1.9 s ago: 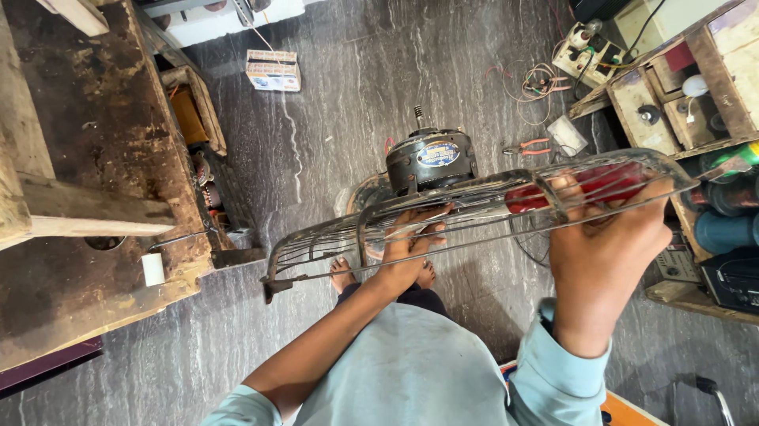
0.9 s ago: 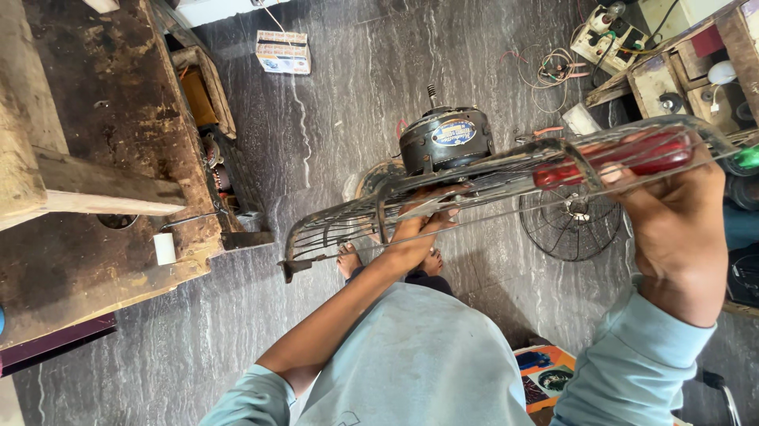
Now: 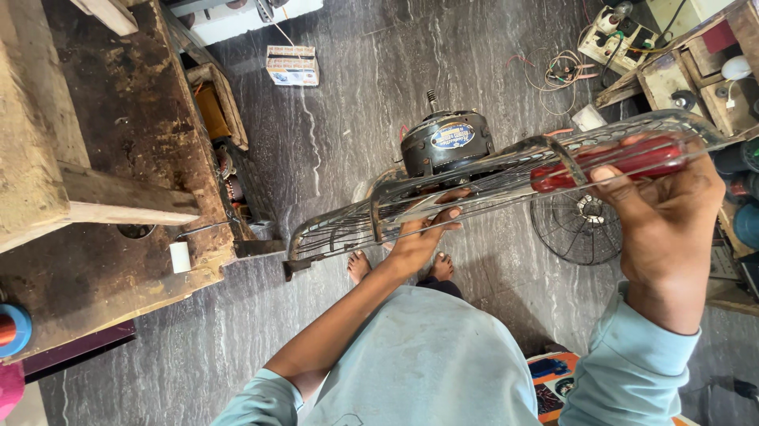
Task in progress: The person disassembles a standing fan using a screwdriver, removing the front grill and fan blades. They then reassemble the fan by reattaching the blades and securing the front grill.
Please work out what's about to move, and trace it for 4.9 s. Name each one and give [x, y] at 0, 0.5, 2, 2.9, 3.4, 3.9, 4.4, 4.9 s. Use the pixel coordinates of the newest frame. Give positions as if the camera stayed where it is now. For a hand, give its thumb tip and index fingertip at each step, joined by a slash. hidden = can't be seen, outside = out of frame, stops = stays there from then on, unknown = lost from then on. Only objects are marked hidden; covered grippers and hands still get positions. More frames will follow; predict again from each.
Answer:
standing fan with black motor and wire rear grill: [447, 154] [444, 154] [449, 153] [433, 146] [431, 138] [420, 117] [406, 118] [410, 124]
red-handled screwdriver: [581, 169] [574, 165] [588, 174] [736, 237] [502, 196] [462, 185] [424, 195] [411, 197]
left hand: [456, 211]/[461, 189] [455, 210]/[461, 190] [458, 211]/[462, 195] [396, 175]/[397, 189] [368, 133]/[368, 121] [333, 154]/[332, 105] [379, 179]/[355, 117] [362, 173]/[339, 113]
right hand: [600, 167]/[637, 140] [592, 170]/[641, 137] [589, 169]/[662, 149] [704, 235]/[711, 196] [446, 252]/[450, 165] [419, 231]/[429, 159] [385, 234]/[402, 164] [373, 228]/[399, 170]

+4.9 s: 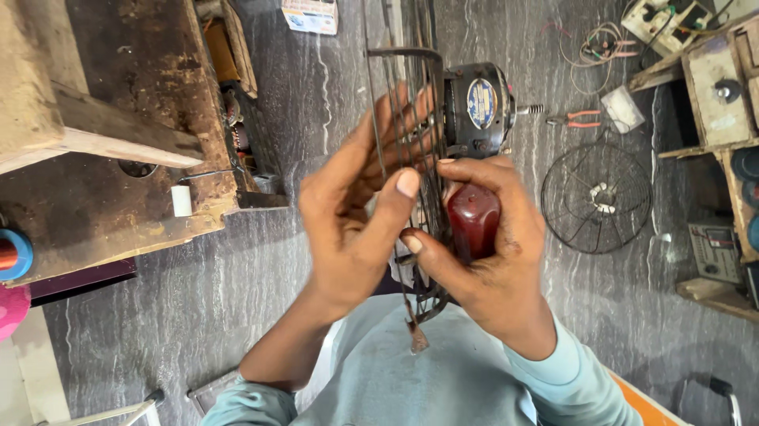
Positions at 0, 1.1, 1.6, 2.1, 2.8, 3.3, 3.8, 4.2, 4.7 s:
standing fan with black motor and wire rear grill: [465, 112] [472, 107] [464, 98] [428, 75] [417, 66] [428, 73] [421, 73] [429, 93] [429, 93]
red-handled screwdriver: [472, 220] [565, 142] [600, 173] [520, 174] [511, 179] [595, 221] stops
left hand: [405, 171]/[387, 90] [486, 190]/[501, 193] [492, 155]/[508, 160] [491, 129]/[502, 112] [479, 111]/[480, 114] [496, 114]/[506, 113] [496, 119]/[493, 131] [492, 224]/[483, 218] [577, 242]/[565, 229]
right hand: [406, 234]/[448, 171] [616, 102]/[608, 89] [577, 143]/[592, 128] [516, 176]/[516, 170] [514, 217]/[514, 196] [495, 208]/[497, 196] [498, 194]/[498, 180] [523, 247]/[528, 239] [583, 329]/[584, 332]

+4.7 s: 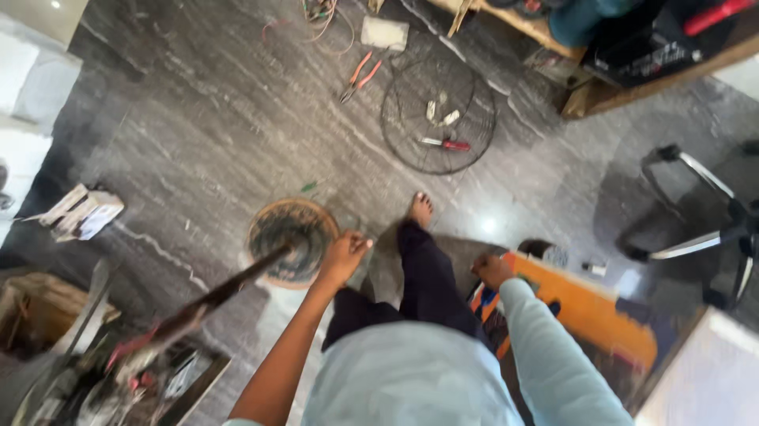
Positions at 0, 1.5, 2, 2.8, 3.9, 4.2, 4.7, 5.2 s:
standing fan with black motor and wire rear grill: [125, 373] [125, 373] [125, 373] [125, 373] [146, 358] [141, 370] [149, 367] [109, 422]
rusty black metal motor cover: [541, 252] [541, 240] [524, 76] outside [226, 382] [226, 366] [213, 345] [215, 345]
left hand: [372, 241]/[361, 235] [447, 138]/[450, 132] [498, 84]/[483, 64] [335, 395]/[248, 387] [217, 356]/[202, 338] [197, 340]/[180, 337] [209, 334]/[223, 323] [165, 384]/[149, 358]
right hand: [469, 263]/[476, 258] [535, 230]/[570, 240] [538, 102]/[539, 71] [339, 383]/[283, 312] [252, 375]/[255, 317] [264, 353]/[257, 303] [257, 325]/[242, 285] [252, 329]/[240, 284]

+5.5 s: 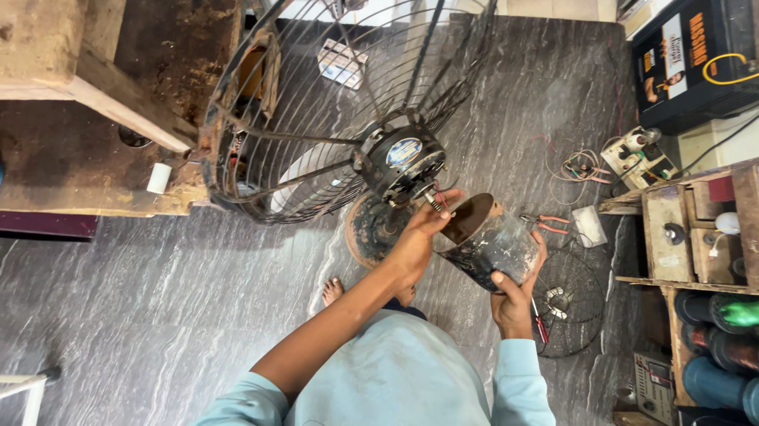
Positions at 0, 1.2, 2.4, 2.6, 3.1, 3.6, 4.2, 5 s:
standing fan with black motor and wire rear grill: [398, 161] [410, 161] [403, 163] [411, 161] [416, 157] [415, 159] [412, 160] [413, 153]
rusty black metal motor cover: [487, 244] [460, 217] [447, 214] [455, 210] [460, 209] stops
left hand: [449, 216]/[460, 193] [402, 206]/[429, 206] [379, 186]/[420, 182] [384, 185]/[422, 181] [402, 191]/[421, 187] [417, 206]/[423, 189] [412, 208]/[423, 198] [362, 192]/[330, 167]
right hand: [496, 275]/[536, 230] [441, 248]/[514, 210] [421, 246]/[495, 223] [424, 243]/[502, 216] [431, 243]/[506, 213] [456, 234]/[533, 196] [453, 231]/[515, 200] [453, 228]/[514, 200]

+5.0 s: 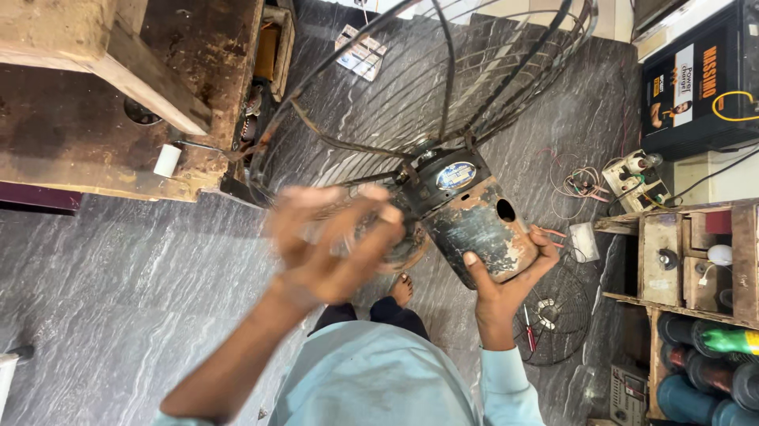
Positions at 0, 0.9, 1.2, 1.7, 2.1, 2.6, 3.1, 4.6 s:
standing fan with black motor and wire rear grill: [446, 178] [437, 188] [430, 183] [436, 179] [440, 171] [440, 170] [442, 160] [429, 169]
rusty black metal motor cover: [482, 234] [479, 239] [474, 232] [474, 233] [476, 230] [478, 222] [465, 233] [472, 220]
left hand: [390, 213]/[364, 186] [354, 151]/[307, 153] [344, 144]/[277, 107] [404, 211]/[439, 179] [428, 181]/[456, 155] [418, 175]/[448, 146] [423, 174]/[447, 141] [408, 189]/[446, 151]
right hand: [469, 255]/[535, 234] [478, 254]/[535, 235] [461, 254]/[534, 222] [458, 252]/[525, 225] [458, 248]/[527, 227] [458, 245]/[526, 220] [459, 253]/[519, 233] [457, 246]/[519, 223]

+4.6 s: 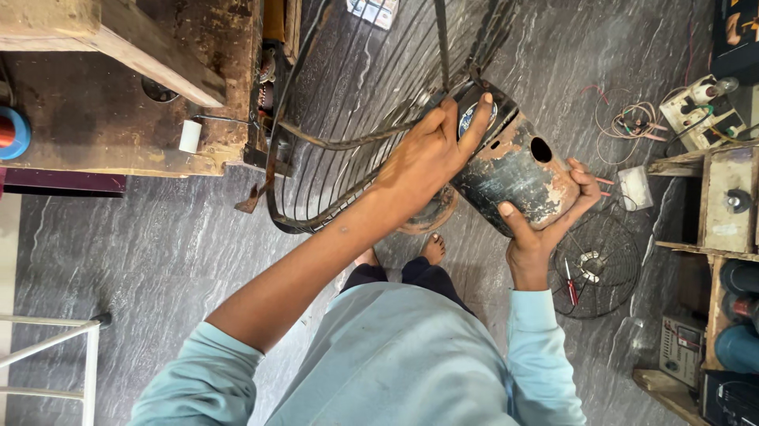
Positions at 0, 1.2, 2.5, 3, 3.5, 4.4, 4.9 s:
rusty black metal motor cover: [517, 175] [519, 171] [523, 170] [508, 181] [504, 188] [505, 185] [503, 177]
left hand: [442, 145]/[485, 97] [436, 152]/[479, 99] [427, 173]/[474, 101] [428, 174]/[471, 101] [430, 169]/[470, 100] [428, 164]/[465, 101] [427, 159]/[467, 101]
right hand: [501, 206]/[575, 175] [502, 200]/[577, 160] [543, 192]/[592, 150] [583, 146]/[517, 151] [541, 138]/[515, 145] [527, 122]/[519, 133] [518, 116]/[506, 127]

